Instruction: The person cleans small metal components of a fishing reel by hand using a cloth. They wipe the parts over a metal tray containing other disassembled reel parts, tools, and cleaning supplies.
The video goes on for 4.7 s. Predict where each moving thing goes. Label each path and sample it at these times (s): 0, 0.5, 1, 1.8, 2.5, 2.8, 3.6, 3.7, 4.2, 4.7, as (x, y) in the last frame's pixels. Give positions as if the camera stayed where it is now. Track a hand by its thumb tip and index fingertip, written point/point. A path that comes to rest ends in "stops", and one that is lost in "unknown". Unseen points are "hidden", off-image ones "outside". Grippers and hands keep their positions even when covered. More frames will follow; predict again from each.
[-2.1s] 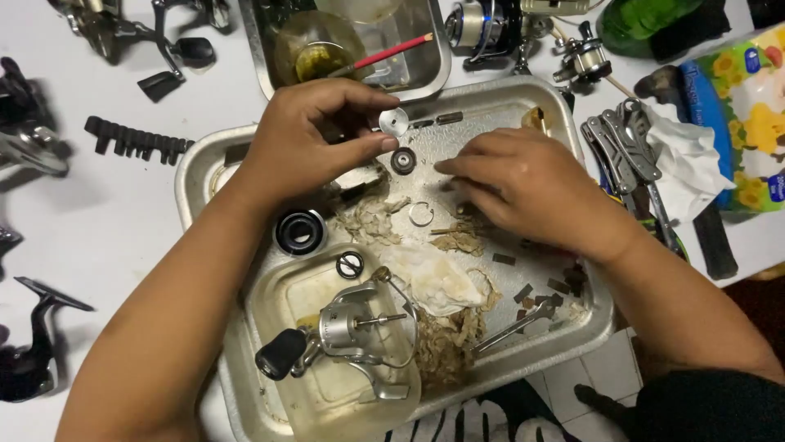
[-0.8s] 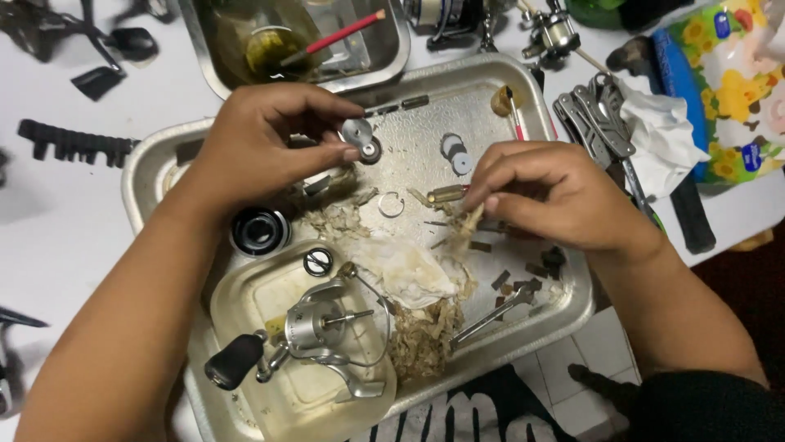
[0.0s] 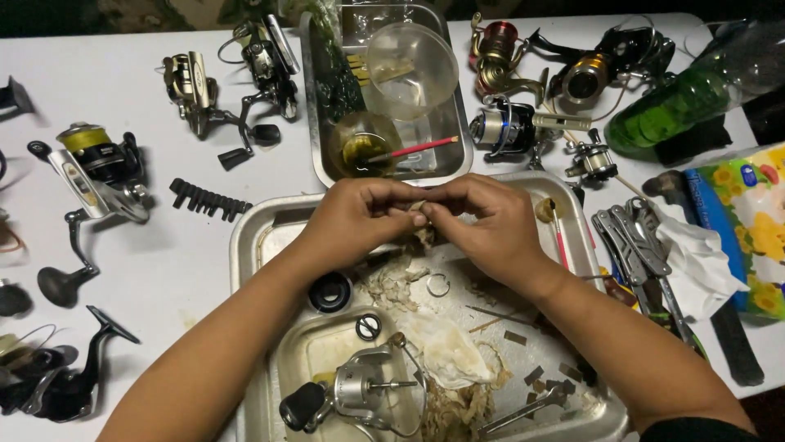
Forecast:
stained scrap of wiping tissue: (423, 226) (419, 225) (417, 225) (415, 217) (414, 208) (425, 214) (409, 223) (416, 223) (418, 228) (418, 221)
left hand: (427, 225)/(432, 194) (416, 218)/(428, 184) (420, 209)/(427, 183) (416, 203)/(416, 192) (414, 203)/(414, 185) (414, 199)/(415, 190) (407, 207)/(409, 168) (415, 218)/(420, 178) (423, 220)/(428, 202) (417, 214)/(423, 197)
right hand: (431, 204)/(427, 196) (434, 213)/(429, 200) (433, 212)/(427, 198) (440, 208)/(430, 189) (430, 218)/(429, 191) (408, 224)/(421, 200) (428, 217)/(422, 209) (429, 210)/(426, 198) (428, 213)/(429, 201) (434, 215)/(432, 203)

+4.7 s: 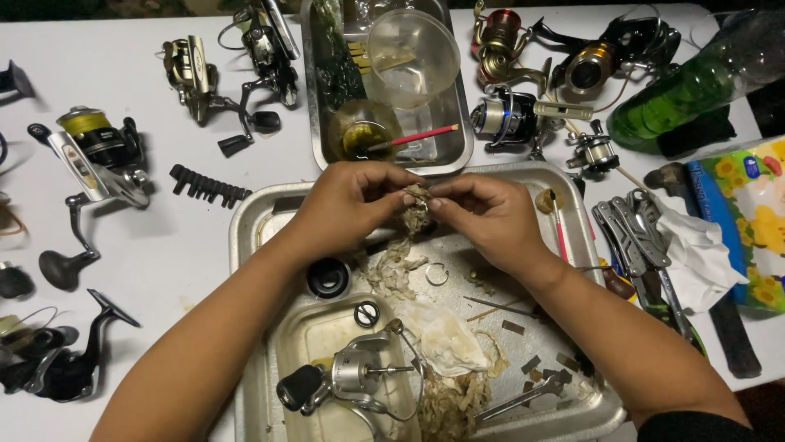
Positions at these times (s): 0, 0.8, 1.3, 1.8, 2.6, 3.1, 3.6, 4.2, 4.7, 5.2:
small round metal washer: hidden hidden (426, 191) (421, 196) hidden hidden hidden (422, 203) (426, 205) (432, 208)
stained scrap of wiping tissue: (417, 209) (417, 206) (415, 207) (411, 209) (411, 223) (415, 226) (436, 214) (412, 210) (414, 231) (428, 216)
left hand: (416, 202)/(422, 185) (432, 215)/(438, 184) (425, 202)/(431, 180) (422, 206)/(412, 177) (416, 174)/(422, 159) (424, 193)/(433, 170) (427, 216)/(440, 187) (422, 214)/(437, 184) (422, 215)/(436, 205) (416, 222)/(428, 222)
right hand: (433, 204)/(431, 191) (430, 205)/(432, 196) (436, 195)/(432, 187) (427, 207)/(418, 194) (434, 210)/(429, 205) (427, 212)/(426, 208) (426, 219)/(428, 215) (431, 210)/(446, 210) (433, 212)/(443, 206) (445, 220)/(445, 214)

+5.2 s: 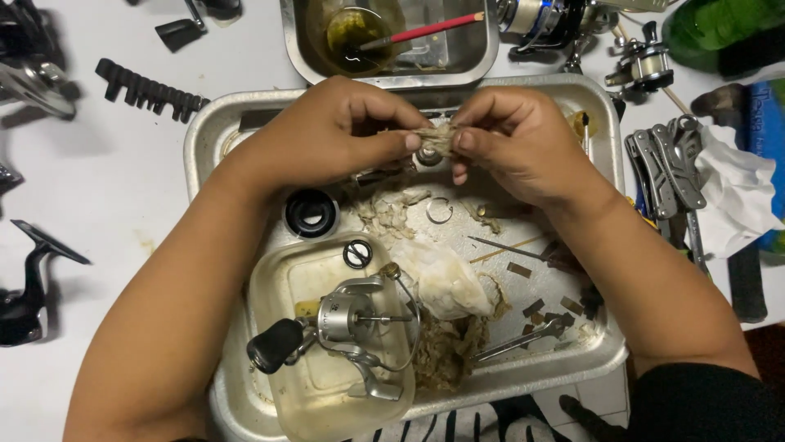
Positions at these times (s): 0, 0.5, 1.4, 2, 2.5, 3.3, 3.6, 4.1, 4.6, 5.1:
small round metal washer: (442, 128) (460, 108) (389, 47) (380, 39) (383, 36) (411, 76) (410, 79) (422, 85) (421, 90) (437, 95)
stained scrap of wiping tissue: (433, 139) (414, 246) (419, 251) stops
small dark piece of sandpaper: (367, 177) (367, 177) (367, 177) hidden hidden (431, 121) (439, 95) (432, 103) (428, 107) (416, 95)
left hand: (422, 145)/(436, 146) (440, 227)/(427, 237) (384, 39)/(390, 30) (379, 50)/outside (377, 45)/(384, 6) (400, 87)/(410, 52) (394, 89)/(406, 62) (413, 107)/(427, 72) (414, 117)/(424, 68) (400, 96)/(413, 79)
right hand: (457, 144)/(457, 136) (472, 106)/(459, 96) (410, 195)/(399, 177) (366, 182)/(375, 172) (372, 186)/(387, 181) (436, 127)/(433, 108) (444, 106)/(440, 94) (441, 101)/(438, 83) (434, 102)/(434, 78) (450, 97)/(445, 98)

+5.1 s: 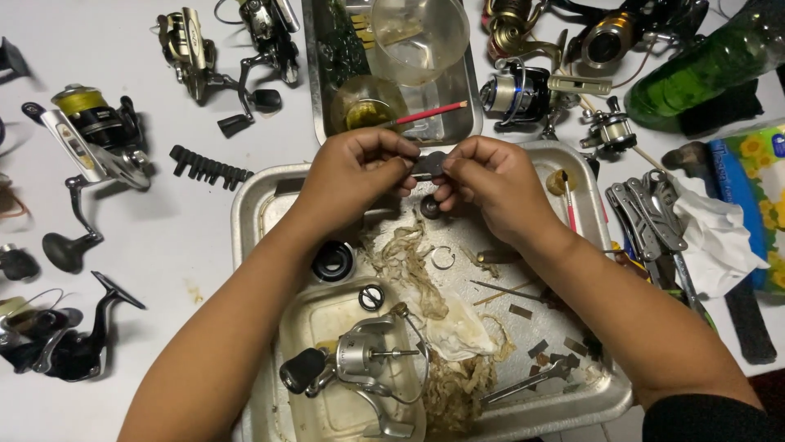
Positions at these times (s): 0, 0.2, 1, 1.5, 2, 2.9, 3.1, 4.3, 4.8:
small round metal washer: (435, 163) (438, 165) (429, 176) (425, 170) (427, 174) (426, 177) stops
small dark piece of sandpaper: (417, 165) (418, 165) (422, 180) (418, 169) (420, 176) stops
left hand: (405, 166)/(415, 152) (407, 166)/(415, 152) (418, 179)/(422, 176) (416, 181)/(419, 178) (416, 187)/(417, 182) (421, 193)/(417, 186) (421, 192)/(418, 184) (415, 169)/(418, 179) (416, 177)/(412, 180)
right hand: (445, 164)/(442, 166) (448, 165)/(446, 173) (433, 181)/(429, 189) (438, 169)/(431, 190) (438, 170)/(435, 193) (436, 172)/(430, 195) stops

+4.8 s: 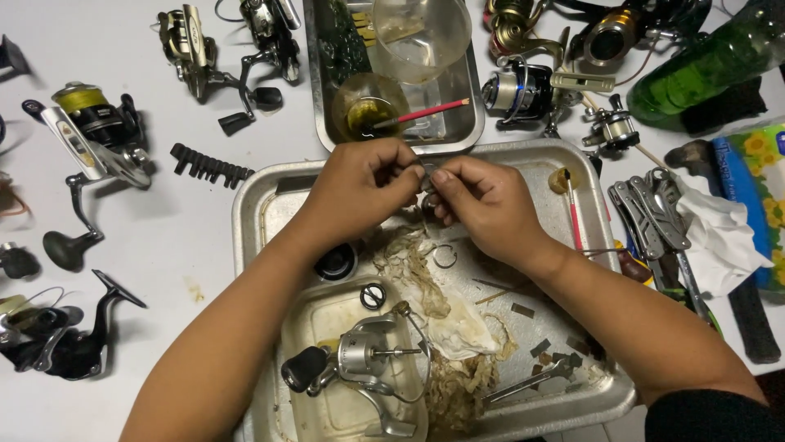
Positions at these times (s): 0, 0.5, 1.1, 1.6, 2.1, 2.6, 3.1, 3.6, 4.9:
small round metal washer: (428, 179) (429, 176) (429, 177) (427, 181) (430, 176) (443, 154) (436, 161) (430, 175) (429, 180)
small dark piece of sandpaper: (422, 173) hidden hidden hidden (422, 163) (416, 142) (426, 157) (421, 168) (420, 173)
left hand: (418, 175)/(413, 178) (421, 182)/(423, 177) (423, 178)/(419, 176) (420, 177)/(417, 181) (416, 164)/(419, 175) (415, 151)/(413, 152) (419, 165)/(420, 156) (419, 171)/(423, 173) (416, 172)/(418, 183)
right hand: (440, 172)/(430, 192) (436, 172)/(429, 193) (438, 172)/(434, 196) (435, 175)/(431, 200) (440, 169)/(431, 193) (455, 153)/(445, 171) (438, 168)/(431, 180) (426, 185)/(427, 198) (433, 180)/(433, 200)

